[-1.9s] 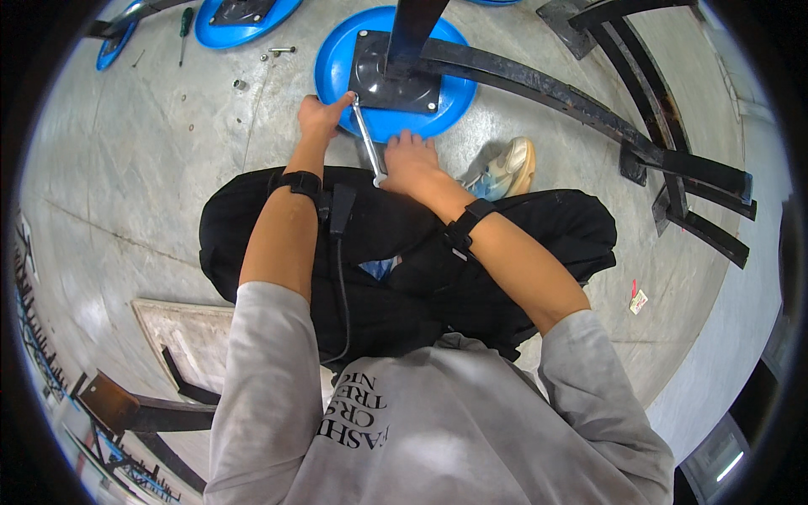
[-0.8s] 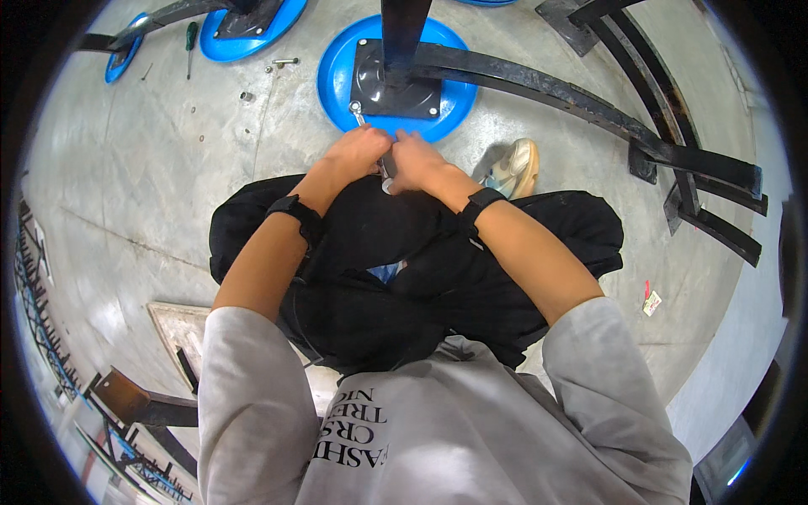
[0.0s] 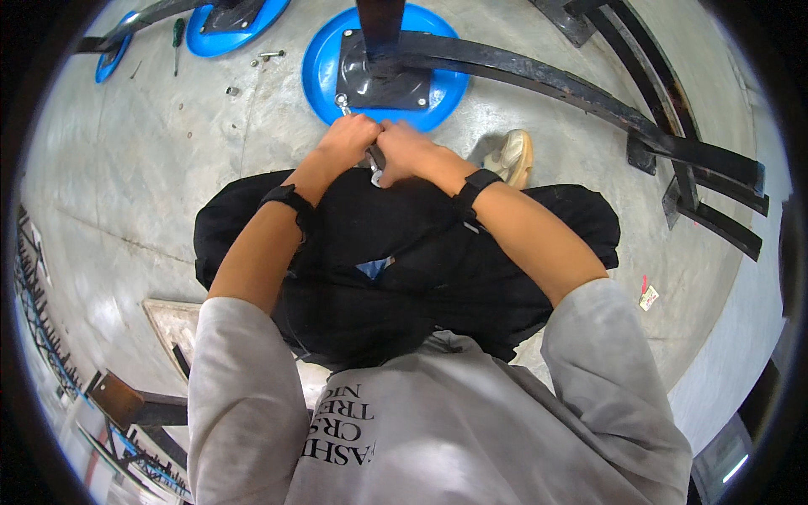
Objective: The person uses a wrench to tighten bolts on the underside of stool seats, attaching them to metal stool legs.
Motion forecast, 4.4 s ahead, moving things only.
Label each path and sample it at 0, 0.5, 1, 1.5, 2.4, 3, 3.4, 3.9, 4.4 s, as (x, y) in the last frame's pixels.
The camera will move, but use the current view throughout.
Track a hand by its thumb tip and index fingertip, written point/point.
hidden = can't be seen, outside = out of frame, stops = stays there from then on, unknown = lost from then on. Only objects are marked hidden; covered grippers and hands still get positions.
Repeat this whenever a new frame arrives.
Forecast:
left hand: (365, 144)/(371, 139) (361, 162)/(373, 140) (325, 123)/(316, 100) (374, 165)/(392, 132) (378, 171)/(390, 137) (366, 167)/(388, 130) (377, 177)/(415, 147) (371, 178)/(421, 169) (374, 183)/(414, 172)
right hand: (387, 184)/(383, 152) (383, 184)/(389, 148) (386, 180)/(389, 145) (387, 182)/(397, 142) (410, 161)/(417, 156) (365, 166)/(362, 170) (382, 177)/(379, 174) (457, 79)/(465, 57) (449, 76)/(463, 57)

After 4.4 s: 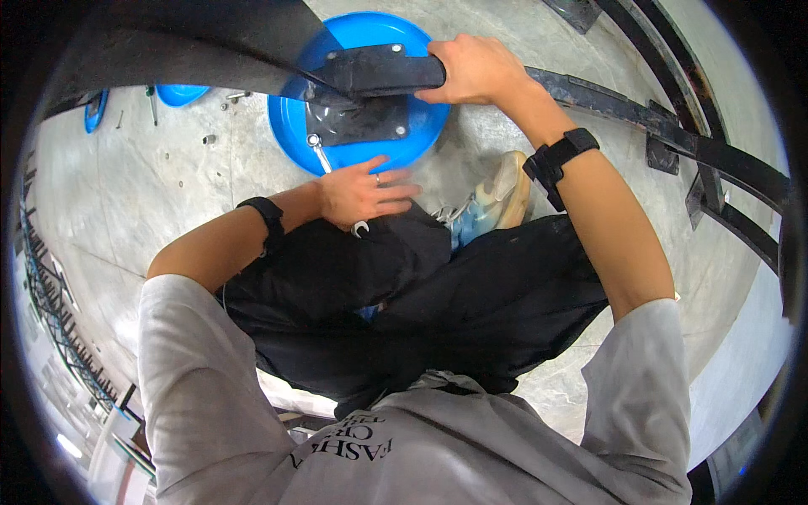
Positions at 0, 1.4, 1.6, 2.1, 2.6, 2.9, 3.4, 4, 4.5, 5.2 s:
silver combination wrench: (337, 186) (335, 187) (334, 187) (343, 165) (314, 118) (314, 118) (314, 118) (314, 118) (336, 134) (334, 184)
left hand: (365, 218)/(404, 205) (366, 209)/(400, 185) (366, 211)/(390, 190) (396, 171)/(401, 160) (435, 378)/(471, 357) (457, 409)/(485, 400) (421, 404)/(427, 393) (333, 228)/(337, 192) (287, 139)/(274, 153) (297, 128)/(291, 142)
right hand: (429, 94)/(446, 66) (426, 94)/(442, 62) (424, 90)/(444, 62) (413, 106)/(432, 73) (488, 218)/(483, 188) (504, 396)/(467, 366) (388, 416)/(399, 406) (363, 169)/(367, 149) (355, 149)/(357, 136) (357, 196)/(356, 215)

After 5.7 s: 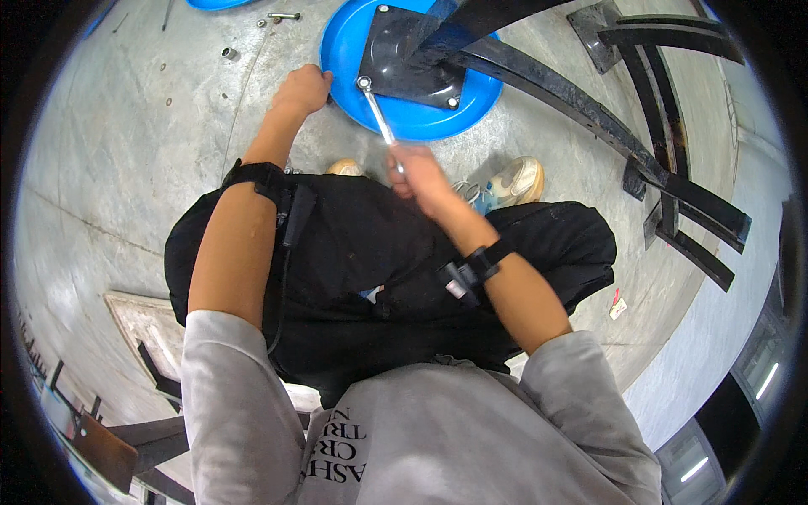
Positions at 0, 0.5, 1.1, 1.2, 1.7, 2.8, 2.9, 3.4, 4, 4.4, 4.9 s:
silver combination wrench: (384, 128) (410, 101) (389, 126) (381, 128) (372, 131) (380, 134) (366, 132) (382, 129) (395, 123) (408, 106) (417, 111)
left hand: (332, 73)/(316, 86) (331, 72)/(317, 85) (335, 78)/(317, 85) (332, 74)/(317, 81) (331, 60)/(323, 69) (369, 84)/(321, 87) (368, 81)/(325, 89) (363, 82)/(324, 94) (368, 83)/(333, 99) (346, 72)/(328, 87) (351, 58)/(338, 30)
right hand: (393, 145)/(392, 166) (434, 111)/(447, 131) (401, 147)/(393, 156) (388, 146)/(380, 157) (380, 145)/(371, 164) (380, 143)/(378, 168) (368, 137)/(365, 165) (393, 139)/(389, 160) (407, 131)/(408, 152) (421, 117)/(431, 139) (440, 128)/(445, 140)

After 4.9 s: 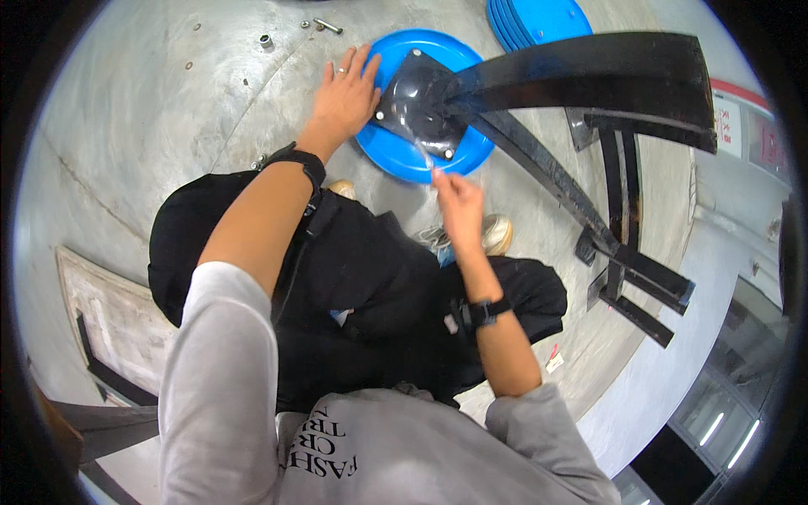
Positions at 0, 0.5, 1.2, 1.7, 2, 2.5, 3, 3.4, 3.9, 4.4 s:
silver combination wrench: (422, 149) (410, 161) (399, 160) (381, 162) (375, 162) (440, 132) (384, 157) (411, 143) (401, 156) (381, 159)
left hand: (372, 83)/(369, 53) (387, 93)/(379, 64) (369, 42)/(350, 70) (365, 55)/(351, 45) (380, 67)/(372, 38) (374, 63)/(365, 38) stops
right hand: (436, 168)/(436, 181) (423, 189)/(415, 194) (408, 179)/(397, 181) (383, 181)/(371, 190) (376, 178)/(366, 192) (448, 163)/(447, 184) (390, 173)/(381, 193) (427, 158)/(429, 181) (408, 171)/(401, 190) (384, 171)/(374, 191)

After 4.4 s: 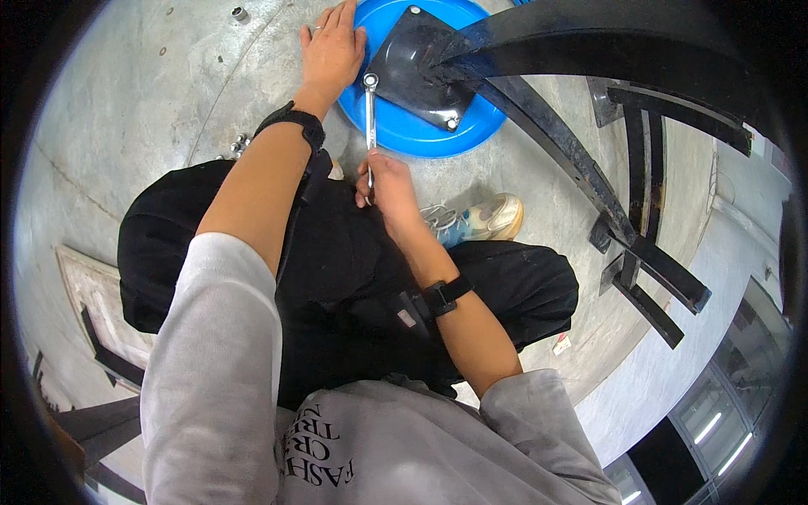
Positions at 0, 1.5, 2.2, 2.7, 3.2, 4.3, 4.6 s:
silver combination wrench: (371, 136) (385, 131) (390, 136) (388, 129) (435, 99) (394, 127) (443, 96)
right hand: (374, 151)/(363, 172) (397, 145)/(395, 173) (400, 154)/(392, 178) (399, 146)/(392, 170) (448, 121)/(449, 142) (408, 147)/(402, 163) (451, 133)/(445, 152)

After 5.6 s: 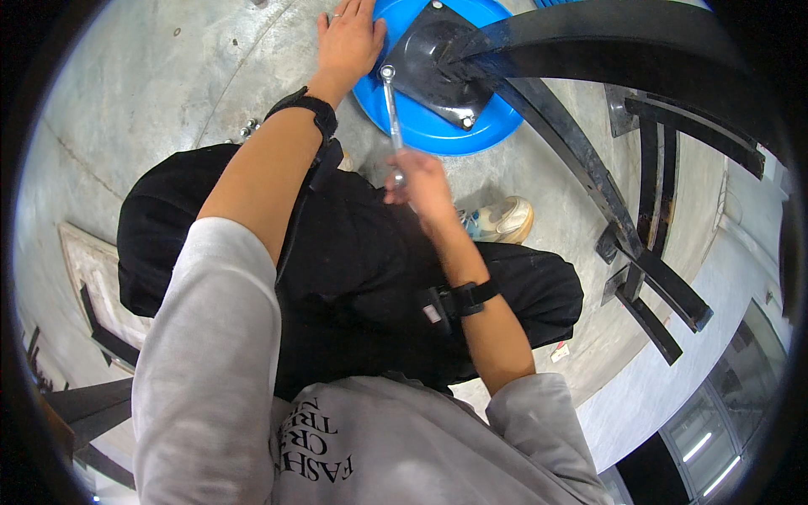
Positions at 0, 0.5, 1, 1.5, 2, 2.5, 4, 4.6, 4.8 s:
silver combination wrench: (394, 126) (430, 104) (456, 145) (456, 159) (434, 127) (402, 125) (438, 110) (399, 136) (430, 135)
left hand: (381, 21)/outside (382, 22)/outside (382, 35)/(350, 53) (360, 82)/(310, 135) (399, 19)/(347, 77) (404, 104)/(395, 132) (437, 113)/(438, 124) (401, 133)/(383, 149) (404, 205)/(396, 195)
right hand: (405, 151)/(390, 164) (459, 124)/(459, 143) (479, 183)/(468, 198) (476, 191)/(467, 197) (456, 157)/(448, 170) (419, 158)/(409, 170) (473, 149)/(469, 170) (410, 173)/(406, 188) (448, 172)/(449, 191)

